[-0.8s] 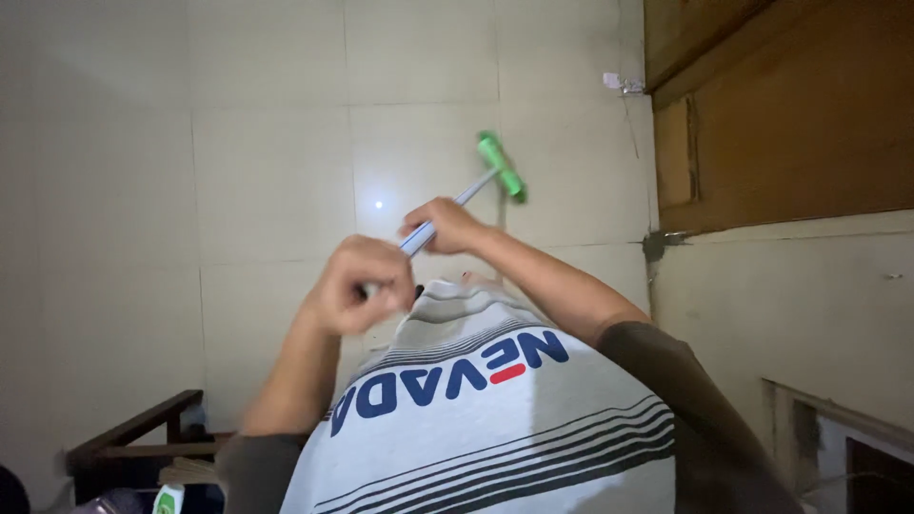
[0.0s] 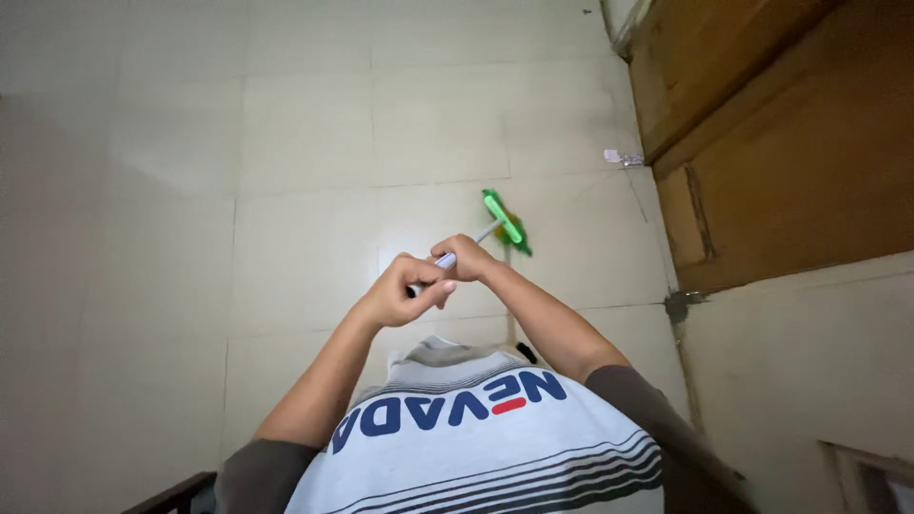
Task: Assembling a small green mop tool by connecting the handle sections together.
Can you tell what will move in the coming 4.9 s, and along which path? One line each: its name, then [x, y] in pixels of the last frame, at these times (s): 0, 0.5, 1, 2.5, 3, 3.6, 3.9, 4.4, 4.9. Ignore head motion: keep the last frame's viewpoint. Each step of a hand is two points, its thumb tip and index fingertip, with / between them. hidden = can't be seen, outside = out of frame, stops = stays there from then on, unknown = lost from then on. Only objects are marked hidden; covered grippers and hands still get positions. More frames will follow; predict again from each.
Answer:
green mop with grey handle: [483, 234] [512, 317] [672, 236] [536, 174] [624, 121] [612, 157] [591, 88] [530, 96] [572, 33]
left hand: [450, 287]/[435, 307] [584, 342]/[554, 338] [721, 327]/[684, 336] [572, 212]/[559, 216] [639, 104]/[576, 157] [592, 167]/[584, 192] [587, 90]/[576, 114] [527, 65]/[522, 104] outside/[559, 26]
right hand: [436, 278]/[442, 269] [502, 331]/[491, 324] [581, 281]/[585, 275] [485, 227]/[479, 227] [538, 200]/[533, 192] [555, 212]/[554, 209] [520, 172]/[509, 167] [479, 171]/[477, 168] [499, 132]/[488, 123]

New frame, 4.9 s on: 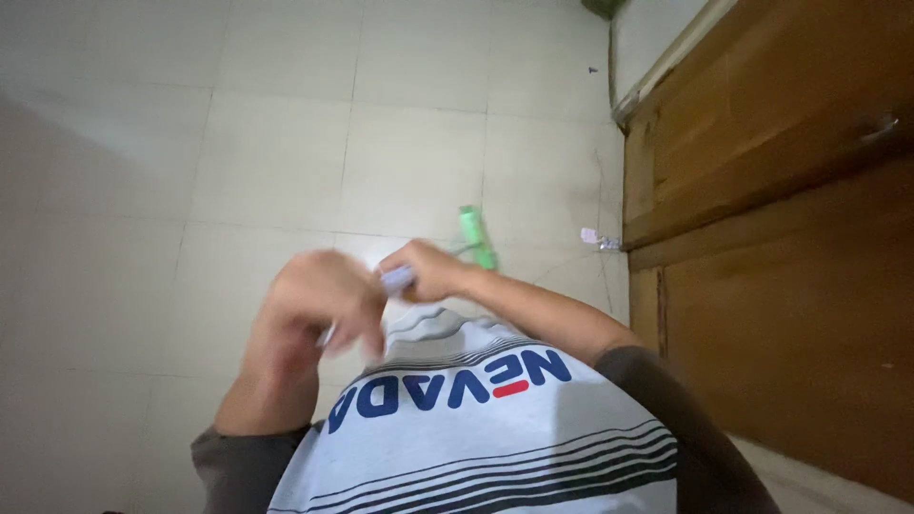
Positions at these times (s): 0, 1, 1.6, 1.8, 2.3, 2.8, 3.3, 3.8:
green mop with grey handle: [461, 251] [537, 240] [426, 195] [466, 197] [259, 113] [407, 122] [185, 54] [315, 91]
left hand: [326, 348]/[380, 334] [405, 228]/[446, 264] [366, 208]/[364, 230] [365, 173]/[380, 209] [396, 145]/[388, 151] [381, 122]/[381, 138] [101, 64]/[116, 75] [206, 64]/[206, 77]
right hand: [399, 297]/[387, 286] [466, 265]/[457, 261] [383, 249]/[379, 246] [419, 227]/[422, 227] [301, 158]/[294, 149] [384, 177]/[378, 170] [195, 142]/[204, 145] [285, 147]/[282, 144]

